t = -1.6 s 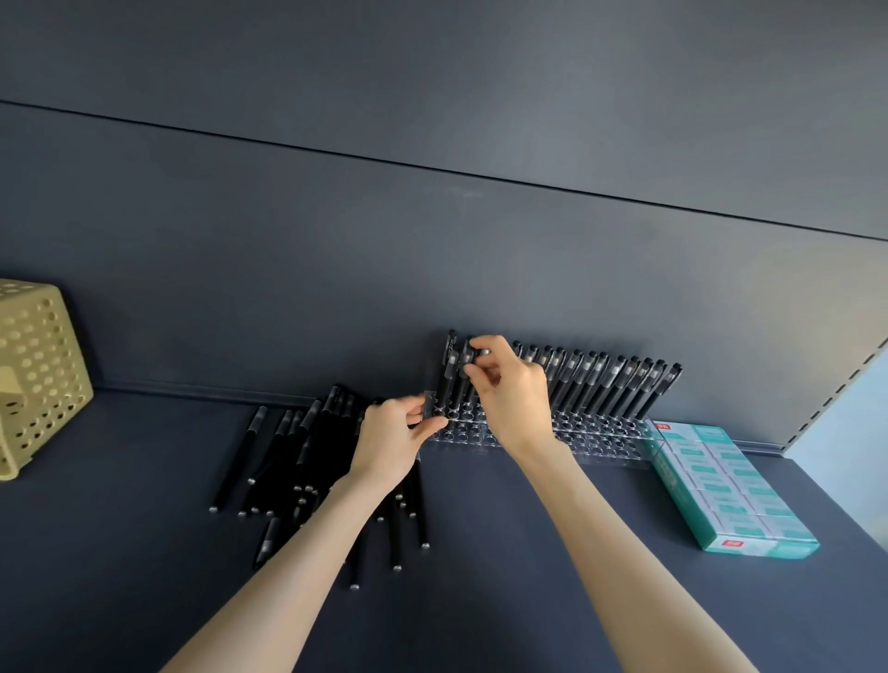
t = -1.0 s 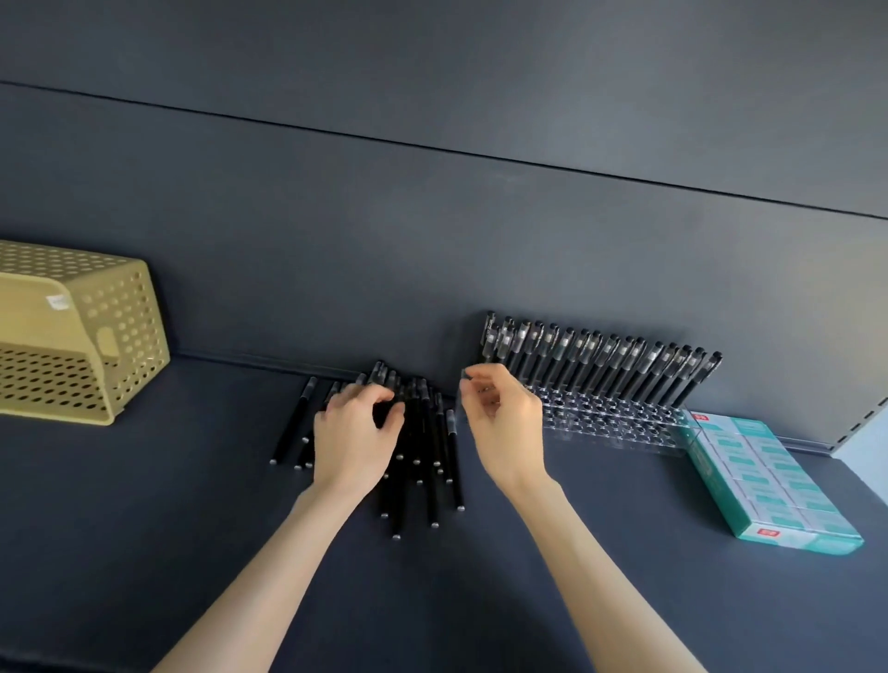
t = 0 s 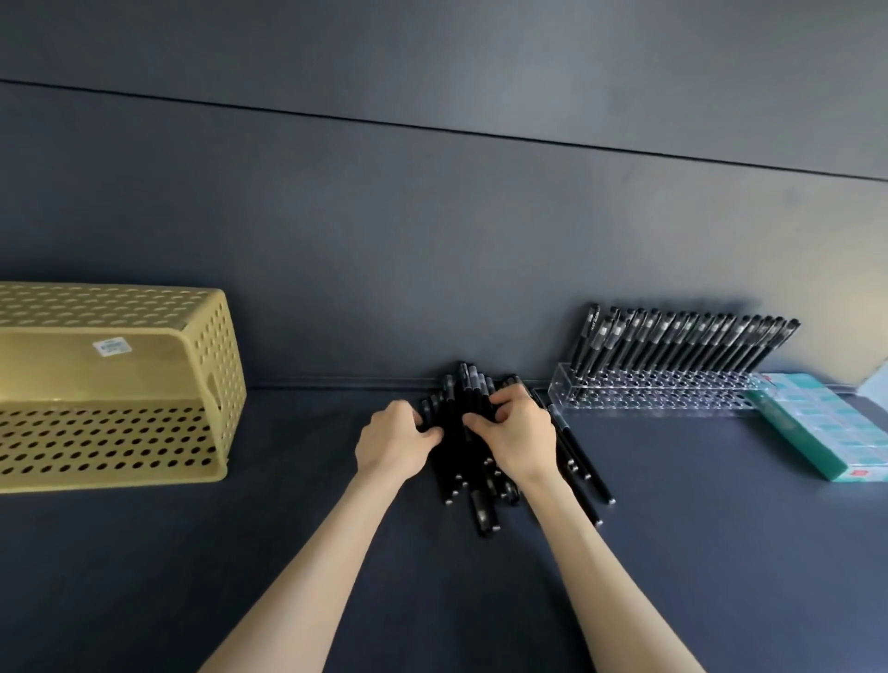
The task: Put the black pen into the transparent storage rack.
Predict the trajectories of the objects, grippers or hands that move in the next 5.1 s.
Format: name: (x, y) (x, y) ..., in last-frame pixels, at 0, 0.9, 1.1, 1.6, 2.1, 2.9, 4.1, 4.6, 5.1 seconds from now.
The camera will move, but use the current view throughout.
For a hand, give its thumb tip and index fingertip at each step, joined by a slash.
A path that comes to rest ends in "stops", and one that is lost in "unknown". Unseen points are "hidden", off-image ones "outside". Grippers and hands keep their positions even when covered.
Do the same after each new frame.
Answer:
black pen: (486, 413) (490, 388) (512, 383) (695, 393) (709, 364) (632, 348) hidden hidden hidden
black pen: hidden (417, 432) (454, 408) (639, 413) (634, 388) (598, 372) (685, 373) (684, 345) (659, 336)
black pen: hidden (403, 387) (447, 369) (635, 399) (626, 377) (589, 363) (654, 381) (606, 373) (599, 376)
left hand: (438, 423)/(414, 415) (413, 398)/(417, 416) (456, 392)/(466, 404) (664, 429)/(651, 450) (646, 402)/(654, 415) (610, 386)/(620, 397) (662, 407)/(684, 414) (621, 393)/(622, 408) (611, 395)/(617, 410)
right hand: (465, 410)/(492, 398) (484, 390)/(488, 394) (509, 382)/(503, 384) (681, 406)/(704, 356) (720, 335)/(747, 309) (643, 330)/(642, 300) (681, 362)/(696, 344) (699, 324)/(722, 295) (668, 321)/(671, 288)

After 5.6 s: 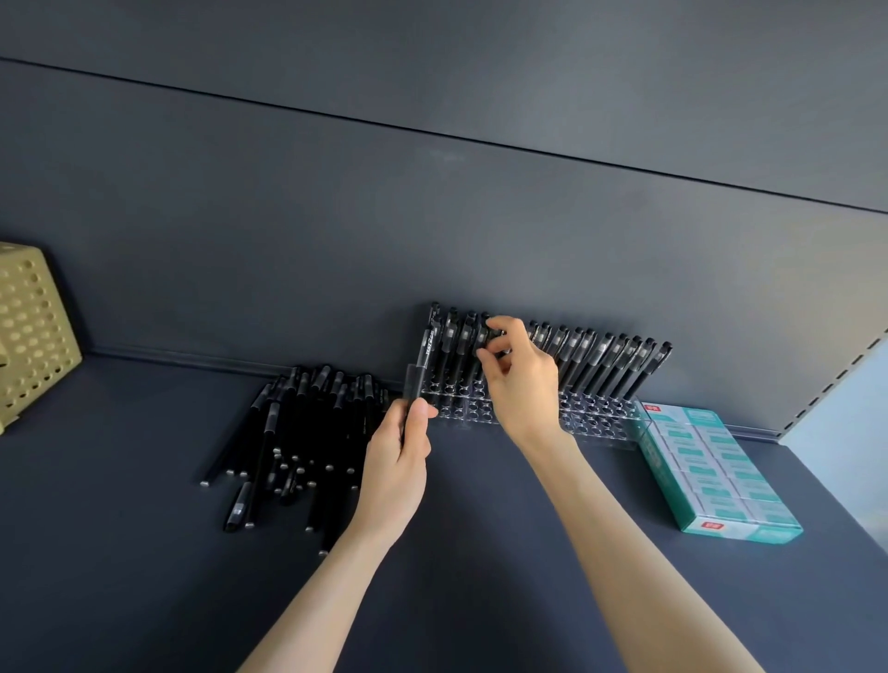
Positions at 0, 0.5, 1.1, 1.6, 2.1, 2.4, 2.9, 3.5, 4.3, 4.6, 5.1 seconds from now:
black pen: (418, 375) (469, 394) (524, 353) (494, 358) (492, 362) hidden hidden hidden hidden hidden hidden
black pen: hidden hidden hidden hidden hidden hidden hidden (333, 411) (372, 401) (481, 424) (572, 403)
black pen: hidden hidden hidden hidden hidden hidden hidden hidden (269, 420) (404, 445) (503, 429)
black pen: hidden hidden hidden hidden hidden hidden hidden hidden (258, 421) (391, 448) (493, 436)
left hand: (416, 398)/(439, 416) (458, 419)/(469, 439) (446, 397)/(399, 357) (443, 389)/(411, 365) (444, 389)/(410, 364) (400, 383)/(382, 369) (290, 416)/(242, 401) (271, 414)/(247, 424) (292, 380)/(297, 390) (427, 412)/(430, 439) (526, 451)/(517, 471)
right hand: (484, 347)/(489, 321) (477, 363)/(488, 345) (536, 320)/(557, 302) (505, 337)/(511, 313) (501, 350)/(500, 322) (489, 362)/(489, 350) (312, 410)/(343, 391) (312, 401)/(344, 392) (370, 378)/(360, 380) (495, 397)/(484, 398) (590, 375)/(602, 363)

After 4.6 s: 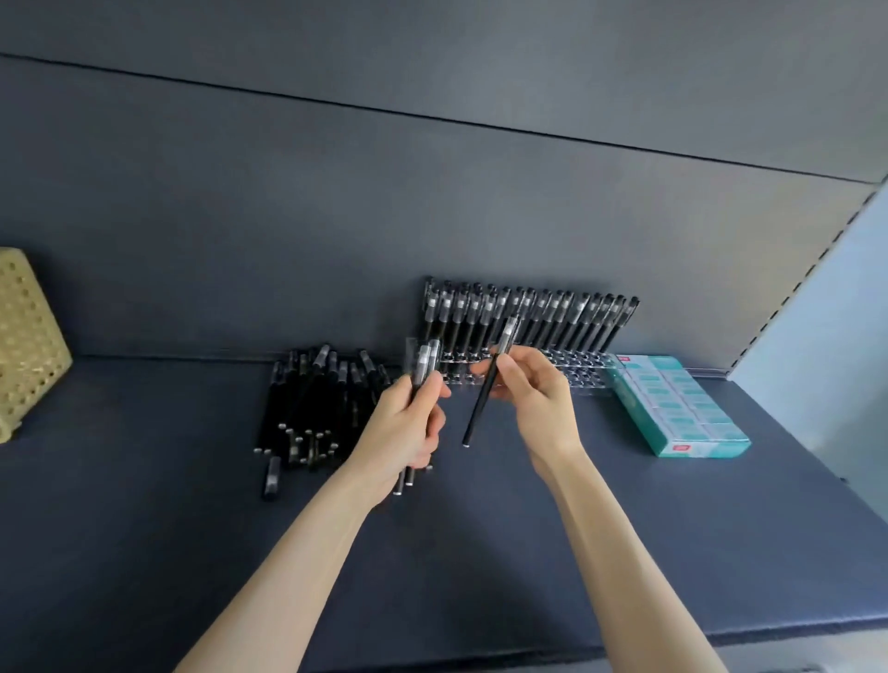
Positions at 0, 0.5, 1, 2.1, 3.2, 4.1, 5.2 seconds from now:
black pen: (490, 380) (566, 354) (529, 305) (505, 324) hidden hidden hidden
black pen: (423, 405) (507, 384) (453, 357) (468, 358) (548, 306) (518, 328) hidden
black pen: (412, 409) (499, 391) (449, 367) (462, 369) (479, 394) (482, 367) (556, 310)
left hand: (442, 374)/(446, 398) (529, 400)/(522, 419) (466, 362)/(484, 379) (481, 365)/(495, 382) (488, 371)/(502, 387) (489, 374)/(505, 379) (466, 360)/(398, 331)
right hand: (500, 355)/(490, 357) (579, 328)/(589, 317) (535, 288)/(549, 261) (519, 316)/(517, 289) (560, 287)/(574, 265) (529, 316)/(528, 292) (573, 288)/(580, 269)

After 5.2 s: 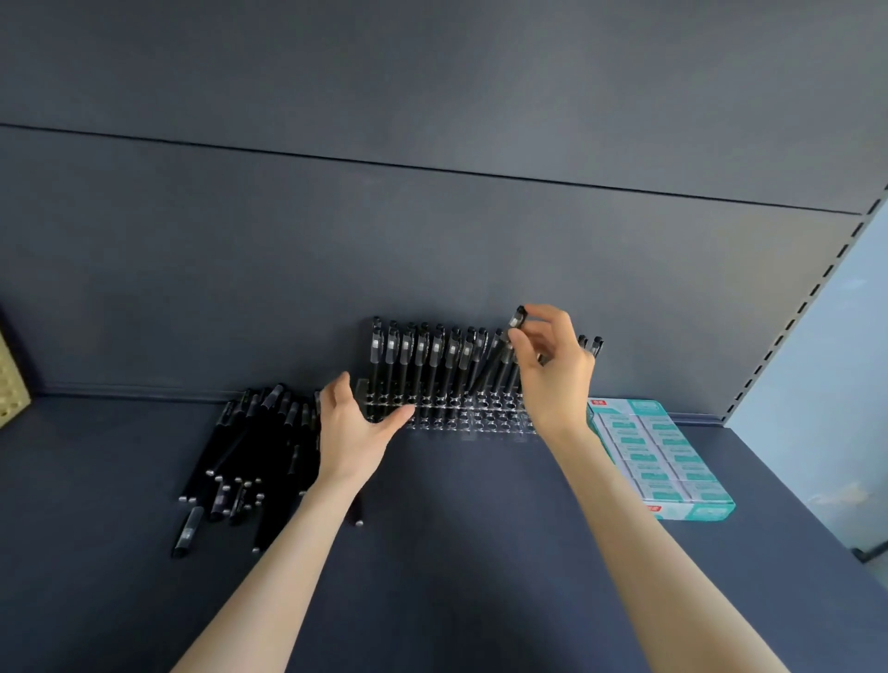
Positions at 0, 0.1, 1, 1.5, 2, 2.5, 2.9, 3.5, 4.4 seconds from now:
black pen: (498, 352) (495, 351) (477, 372) hidden hidden hidden hidden hidden hidden
black pen: hidden hidden hidden hidden hidden (294, 422) (290, 422) (340, 431) (522, 354)
black pen: hidden hidden hidden hidden hidden hidden (199, 446) (282, 436) (453, 391)
black pen: hidden hidden hidden hidden hidden hidden (185, 462) (262, 456) (439, 413)
black pen: hidden hidden hidden hidden hidden (244, 415) (221, 401) (277, 384) (431, 382)
left hand: (410, 403)/(345, 371) (411, 400)/(349, 371) (408, 397)/(352, 376) (273, 433)/(247, 421) (241, 429)/(214, 419) (238, 423)/(219, 432) (212, 411)/(204, 435) (287, 411)/(302, 420) (449, 410)/(454, 403)
right hand: (516, 329)/(522, 309) (511, 330)/(516, 309) (487, 356)/(486, 336) (377, 412)/(373, 409) (269, 427)/(303, 406) (270, 425)/(295, 417) (279, 412)/(290, 413) (346, 403)/(362, 380) (529, 338)/(545, 305)

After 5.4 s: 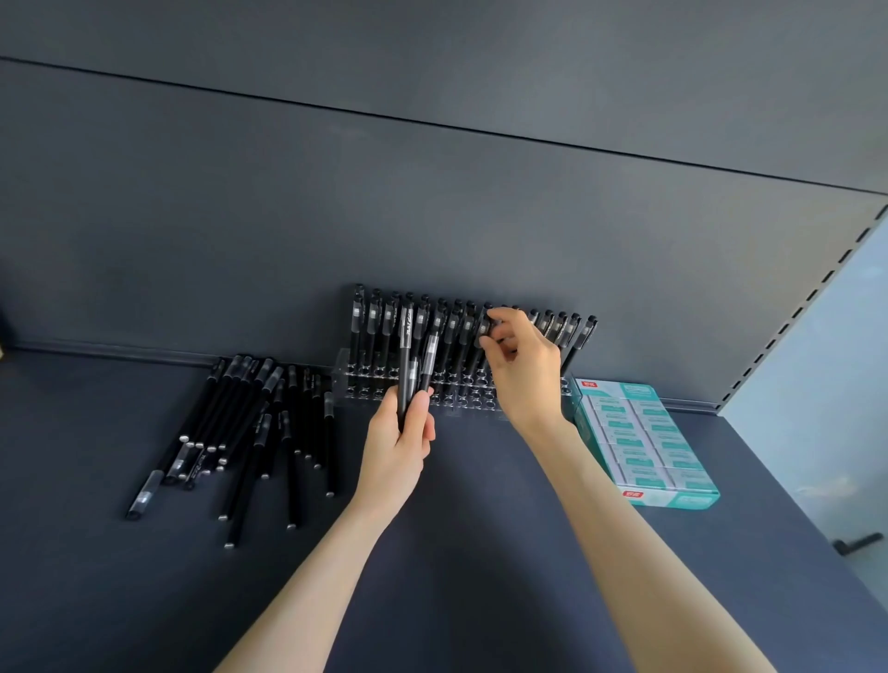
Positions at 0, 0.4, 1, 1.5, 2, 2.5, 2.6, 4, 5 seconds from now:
black pen: (427, 366) (460, 380) (521, 351) (512, 329) (494, 349) hidden hidden hidden hidden
black pen: (411, 389) (440, 396) (423, 393) (439, 393) (439, 383) (470, 394) (480, 391) (510, 344) hidden
black pen: (404, 361) (437, 368) (419, 361) (436, 367) (435, 362) (462, 383) (465, 386) (453, 366) (524, 368)
left hand: (425, 389)/(433, 405) (452, 402)/(462, 411) (437, 392)/(445, 402) (439, 389)/(464, 395) (439, 391)/(461, 389) (465, 410)/(485, 416) (466, 411)/(486, 419) (433, 393)/(456, 408) (436, 393)/(415, 371)
right hand: (488, 335)/(488, 312) (464, 363)/(476, 350) (539, 329)/(568, 295) (522, 315)/(534, 283) (502, 336)/(505, 315) (469, 377)/(480, 361) (487, 368)/(493, 352) (518, 333)/(522, 305) (539, 331)/(557, 307)

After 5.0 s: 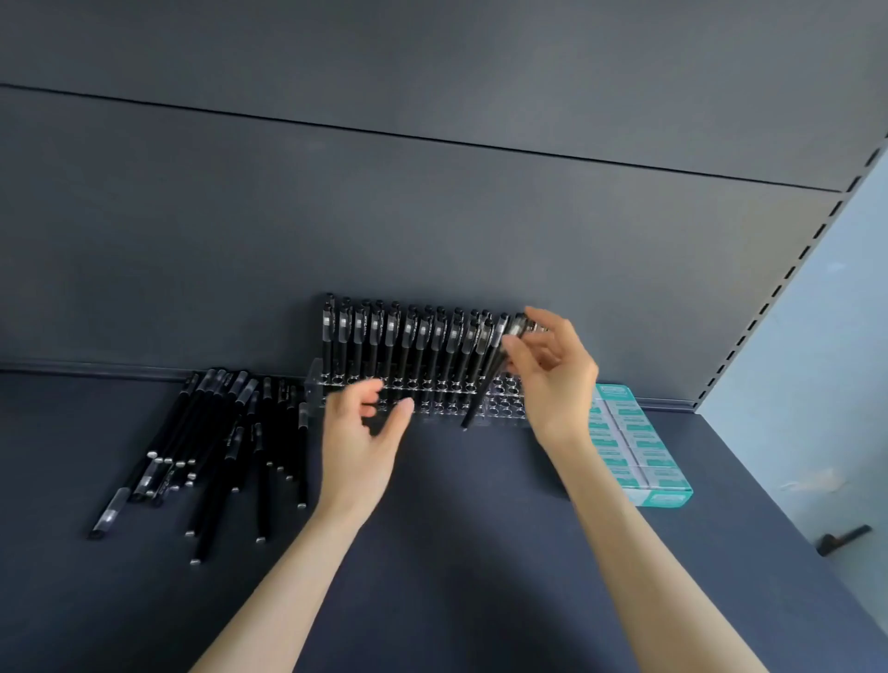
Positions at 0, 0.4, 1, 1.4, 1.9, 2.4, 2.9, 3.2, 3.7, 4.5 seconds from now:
black pen: (493, 372) (518, 331) (496, 352) (496, 355) hidden hidden hidden hidden hidden hidden
black pen: hidden hidden hidden hidden hidden hidden (239, 404) (238, 396) (253, 361) (553, 400)
bunch of black pens: hidden hidden hidden hidden hidden hidden (145, 435) (143, 428) (137, 388) (454, 383)
left hand: (407, 400)/(387, 379) (383, 379)/(300, 353) (378, 379)/(308, 355) (379, 380)/(302, 353) (217, 429)/(195, 415) (189, 413)/(162, 393) (187, 411)/(174, 409) (167, 391)/(167, 407) (148, 348)/(168, 373) (463, 388)/(450, 381)
right hand: (506, 334)/(522, 311) (532, 303)/(544, 281) (507, 335)/(507, 312) (509, 345)/(507, 320) (351, 403)/(345, 403) (224, 414)/(268, 396) (215, 406)/(251, 396) (220, 398)/(246, 398) (259, 371)/(247, 364) (552, 374)/(559, 374)

